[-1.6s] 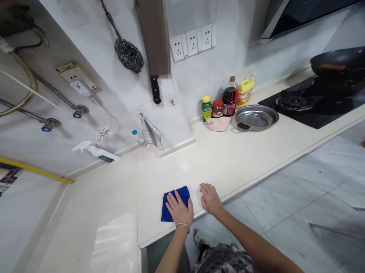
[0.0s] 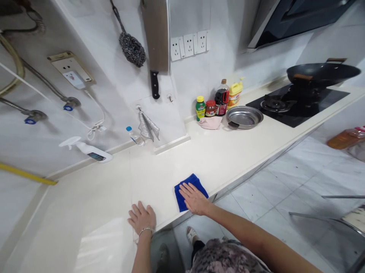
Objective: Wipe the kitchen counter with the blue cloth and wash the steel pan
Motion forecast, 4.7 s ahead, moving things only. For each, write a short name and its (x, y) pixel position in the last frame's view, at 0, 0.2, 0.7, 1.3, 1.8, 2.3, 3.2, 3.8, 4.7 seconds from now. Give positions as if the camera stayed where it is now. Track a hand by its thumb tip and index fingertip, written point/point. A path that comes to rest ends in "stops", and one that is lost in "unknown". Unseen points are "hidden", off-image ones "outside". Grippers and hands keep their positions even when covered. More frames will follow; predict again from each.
blue cloth: (191, 193) (189, 192) (212, 179) (228, 169) (206, 184) (168, 196) (144, 177) (130, 197) (137, 228)
left hand: (146, 206)/(138, 204) (147, 205)/(139, 204) (150, 206)/(141, 203) (154, 214)/(156, 204) (94, 252)/(101, 243) (90, 252)/(98, 243) (95, 250)/(100, 246) (95, 249)/(99, 247) (91, 249)/(96, 246)
right hand: (183, 203)/(178, 191) (184, 202)/(178, 190) (211, 185)/(202, 178) (222, 173)/(217, 164) (199, 189)/(196, 176) (165, 203)/(157, 192) (138, 182)/(139, 173) (123, 206)/(124, 194) (129, 244)/(125, 228)

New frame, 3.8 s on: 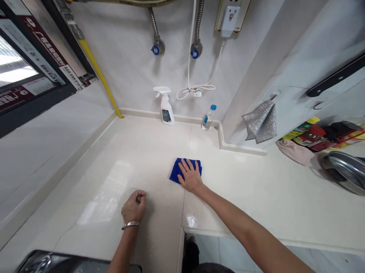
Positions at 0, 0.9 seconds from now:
blue cloth: (185, 171) (192, 210)
right hand: (178, 175)/(179, 163) (182, 221)/(179, 201)

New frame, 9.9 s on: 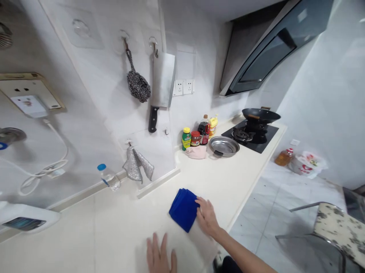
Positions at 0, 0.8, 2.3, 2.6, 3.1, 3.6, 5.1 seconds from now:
blue cloth: (184, 209) (185, 200) (137, 219) (128, 231) (124, 218) (125, 203) (131, 237)
right hand: (200, 209)/(194, 201) (226, 204)/(220, 196) (226, 202)/(223, 197) stops

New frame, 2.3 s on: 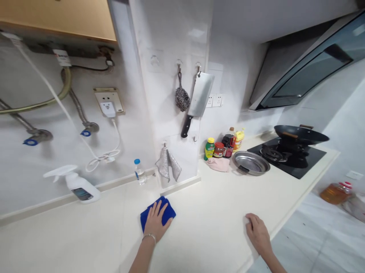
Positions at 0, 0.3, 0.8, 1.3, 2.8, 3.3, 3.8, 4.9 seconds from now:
blue cloth: (157, 215) (149, 223) (147, 210) (148, 197) (151, 229) (146, 199) (146, 191) (221, 250)
left hand: (169, 218)/(166, 204) (162, 221)/(156, 208) (154, 207)/(156, 198) (155, 197)/(158, 190) (159, 227)/(157, 212) (155, 198)/(154, 188) (154, 191)/(154, 183) (232, 262)/(228, 234)

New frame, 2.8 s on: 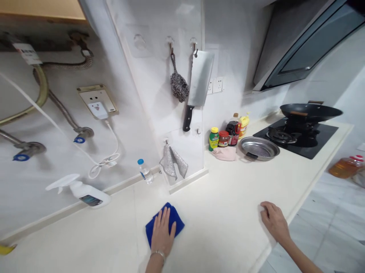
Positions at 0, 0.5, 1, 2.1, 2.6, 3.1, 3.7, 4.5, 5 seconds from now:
blue cloth: (164, 226) (156, 198) (155, 190) (238, 240) (212, 250) outside (131, 248) (133, 201) (133, 195)
left hand: (173, 224)/(169, 209) (164, 195)/(162, 186) (163, 188)/(161, 180) (251, 251)/(244, 224) (224, 260)/(221, 234) outside (141, 252)/(141, 231) (142, 202)/(142, 191) (141, 196)/(142, 185)
right hand: (264, 211)/(262, 206) (265, 212)/(263, 207) (265, 212)/(262, 206) (267, 210)/(262, 205) (267, 211)/(263, 206) (267, 213)/(265, 208) (267, 213)/(266, 208) (269, 215)/(269, 210) unknown

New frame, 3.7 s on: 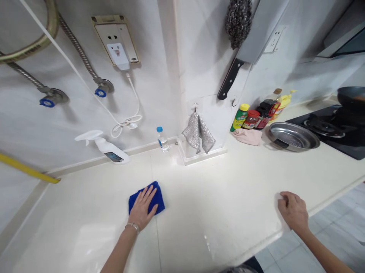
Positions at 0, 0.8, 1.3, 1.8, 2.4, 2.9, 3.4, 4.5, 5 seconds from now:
blue cloth: (147, 200) (148, 164) (147, 158) (149, 171) (162, 227) outside outside (142, 229) outside
left hand: (156, 204)/(155, 189) (156, 166)/(156, 156) (155, 161)/(156, 151) (159, 172)/(158, 161) (171, 233)/(172, 213) outside/(165, 257) outside/(157, 257) (155, 222)/(144, 211) outside

